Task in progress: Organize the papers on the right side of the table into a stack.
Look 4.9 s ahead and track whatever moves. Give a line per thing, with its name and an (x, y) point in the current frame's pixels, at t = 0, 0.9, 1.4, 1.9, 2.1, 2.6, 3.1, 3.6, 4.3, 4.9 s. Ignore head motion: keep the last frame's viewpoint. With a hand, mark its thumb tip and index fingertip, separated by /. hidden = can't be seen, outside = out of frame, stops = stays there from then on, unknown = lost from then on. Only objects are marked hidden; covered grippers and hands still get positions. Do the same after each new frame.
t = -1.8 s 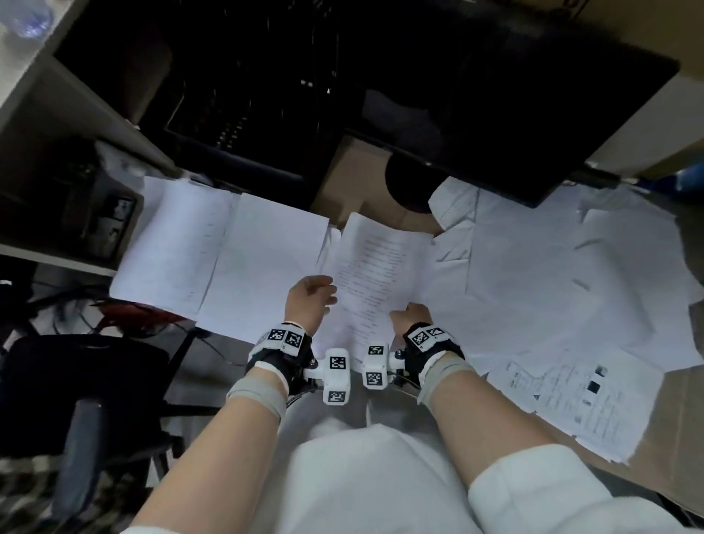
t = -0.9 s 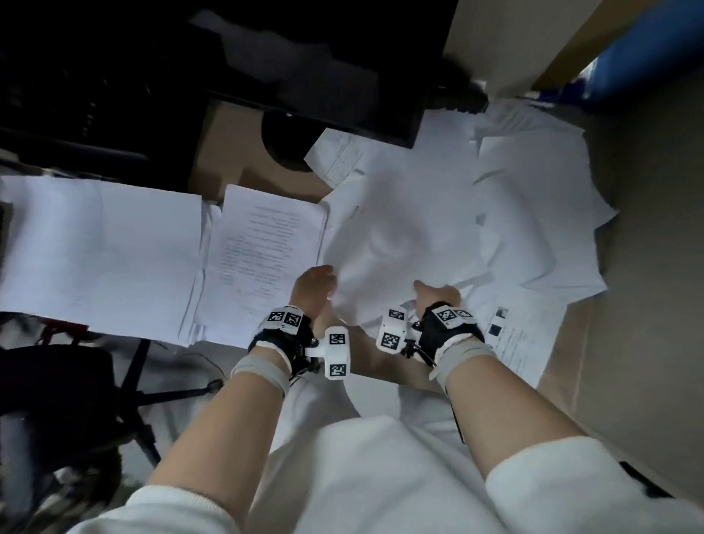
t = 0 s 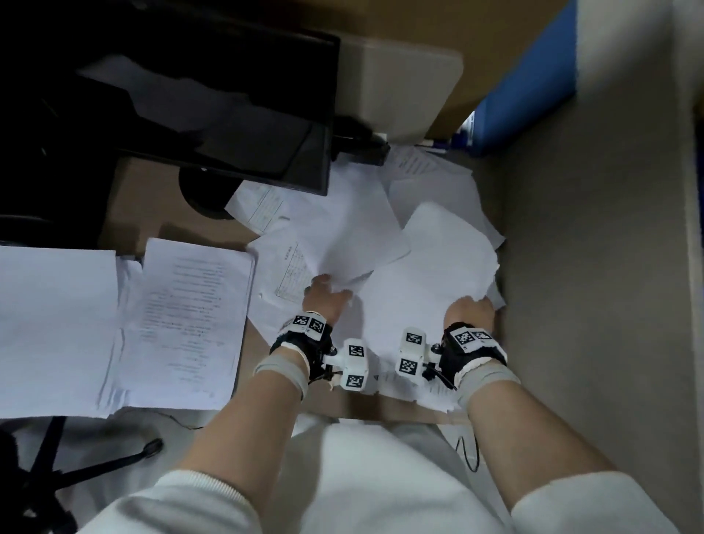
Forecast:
gathered bunch of white paper sheets: (429, 281) (344, 258) (352, 261) (364, 308) (345, 276) (340, 271) (380, 280) (394, 287) (406, 274) (433, 242)
left hand: (353, 292)/(329, 280) (313, 254)/(299, 268) (324, 265)/(320, 274) (333, 317)/(330, 326) (310, 310)/(309, 310) (309, 284)/(306, 294) (318, 288)/(287, 286) (312, 307)/(315, 304) (295, 317)/(301, 314) (324, 277)/(319, 277)
right hand: (472, 304)/(474, 305) (385, 240)/(386, 241) (373, 242)/(399, 228) (382, 264)/(385, 262) (371, 237)/(375, 230) (349, 258)/(367, 246) (416, 283)/(434, 283) (427, 307)/(446, 308) (455, 295)/(455, 294) (460, 291)/(464, 288)

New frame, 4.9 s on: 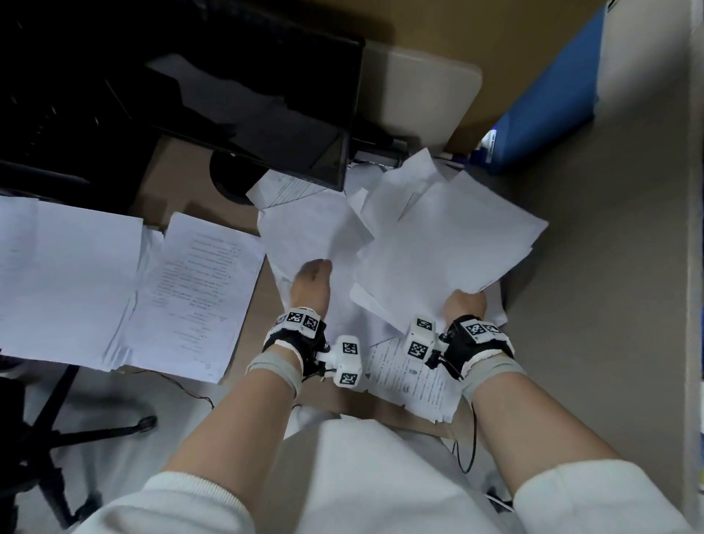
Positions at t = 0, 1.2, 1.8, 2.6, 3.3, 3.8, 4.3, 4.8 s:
gathered bunch of white paper sheets: (440, 248) (370, 295) (358, 300) (356, 318) (359, 315) (336, 298) (320, 264) (334, 271)
left hand: (328, 265)/(324, 267) (304, 275)/(307, 289) (288, 268)/(290, 276) (292, 258)/(299, 277) (297, 314)/(306, 319) (313, 308)/(305, 310) (286, 280)/(279, 275) (300, 283)/(300, 275)
right hand: (461, 298)/(467, 297) (406, 283)/(425, 281) (414, 278)/(418, 272) (410, 293)/(423, 287) (410, 311)/(411, 314) (365, 301)/(382, 298) (353, 266)/(359, 262) (349, 277)/(364, 276)

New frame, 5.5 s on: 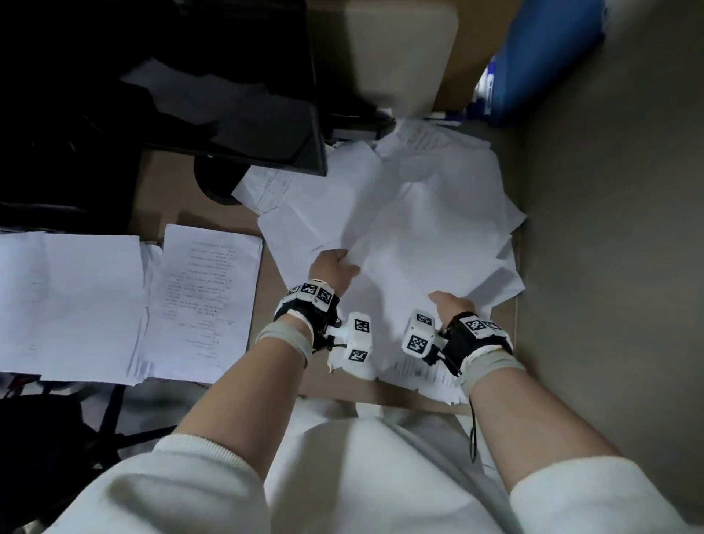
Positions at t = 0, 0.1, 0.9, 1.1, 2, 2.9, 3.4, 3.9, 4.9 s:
gathered bunch of white paper sheets: (424, 259) (425, 258) (393, 231) (399, 230) (370, 168) (346, 203) (410, 260) (392, 302) (404, 313)
printed sheet with black square pictures: (420, 374) (420, 374) (420, 374) (420, 374) (420, 374) (420, 374) (420, 374) (456, 351) hidden
left hand: (356, 269)/(354, 266) (358, 263)/(353, 255) (343, 252)/(325, 226) (348, 253)/(332, 244) (319, 206)/(313, 189) (296, 205)/(291, 189) (373, 252)/(371, 241) (360, 303)/(357, 307) (351, 295)/(356, 276)
right hand: (425, 293)/(432, 305) (428, 298)/(437, 312) (419, 251)/(442, 249) (430, 256)/(446, 253) (420, 192)/(426, 181) (376, 211)/(385, 206) (428, 272)/(444, 277) (467, 324)/(462, 348) (474, 277)/(459, 280)

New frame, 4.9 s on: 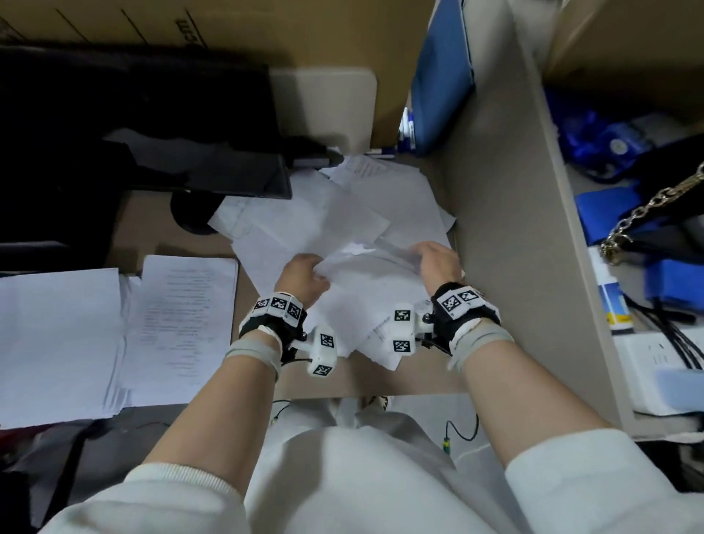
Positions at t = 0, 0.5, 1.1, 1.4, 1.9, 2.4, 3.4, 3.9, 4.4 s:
gathered bunch of white paper sheets: (368, 292) (354, 288) (370, 293) (380, 293) (391, 280) (386, 258) (341, 263) (343, 265) (340, 250)
left hand: (323, 284)/(325, 271) (330, 274)/(332, 268) (339, 269)/(340, 267) (353, 271)/(360, 263) (374, 263)/(370, 237) (358, 231)/(356, 233) (303, 273)/(296, 274) (285, 259)/(286, 265) (287, 246)/(296, 250)
right hand: (418, 250)/(406, 255) (393, 236)/(381, 239) (419, 261)/(404, 259) (428, 276)/(418, 261) (434, 264)/(422, 253) (432, 233)/(465, 237) (374, 255)/(379, 253) (383, 258)/(386, 252) (381, 245)/(381, 242)

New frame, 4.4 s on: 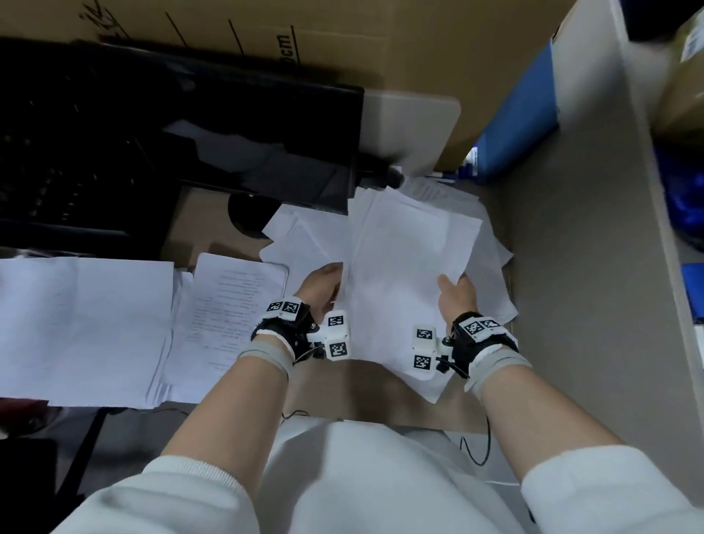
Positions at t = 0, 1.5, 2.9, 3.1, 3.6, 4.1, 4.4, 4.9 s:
gathered bunch of white paper sheets: (401, 277) (386, 294) (381, 275) (395, 259) (441, 258) (449, 260) (463, 265) (411, 268)
left hand: (350, 268)/(358, 272) (350, 253)/(344, 263) (361, 279)/(352, 263) (369, 259)/(362, 255) (416, 256)/(410, 268) (433, 259)/(422, 264) (440, 258)/(430, 253) (388, 255)/(377, 266)
right hand: (444, 278)/(442, 273) (415, 273)/(421, 269) (402, 280)/(412, 275) (413, 265)/(421, 268) (473, 249)/(481, 259) (476, 254)/(487, 263) (477, 266)/(481, 272) (439, 249)/(441, 249)

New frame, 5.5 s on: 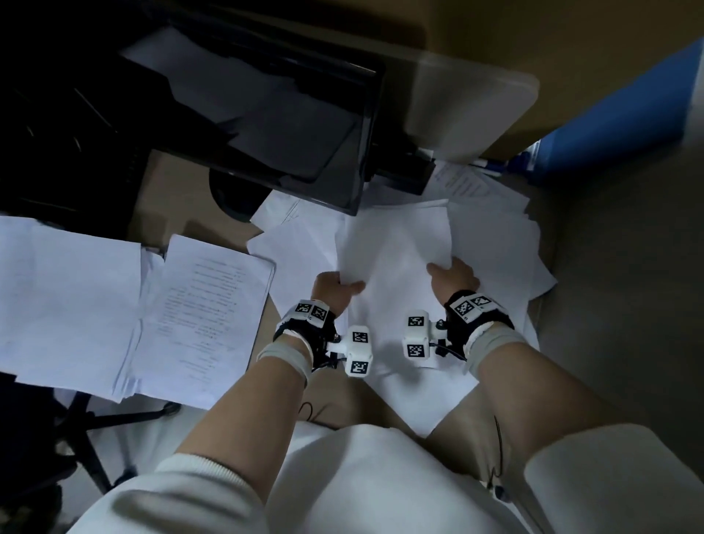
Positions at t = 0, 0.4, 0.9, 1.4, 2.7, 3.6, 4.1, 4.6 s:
gathered bunch of white paper sheets: (396, 284) (399, 349) (381, 357) (403, 356) (462, 305) (368, 325) (384, 298) (370, 284)
left hand: (365, 285)/(355, 288) (374, 324)/(354, 334) (325, 327)/(329, 317) (336, 341)/(346, 338) (430, 311)/(413, 290) (341, 305)/(332, 297) (342, 282)/(337, 287) (332, 269)/(326, 273)
right hand: (430, 264)/(444, 263) (439, 325)/(448, 327) (419, 348)/(428, 344) (442, 340)/(442, 330) (491, 309)/(520, 313) (379, 309)/(407, 308) (407, 262)/(411, 265) (392, 237)/(405, 223)

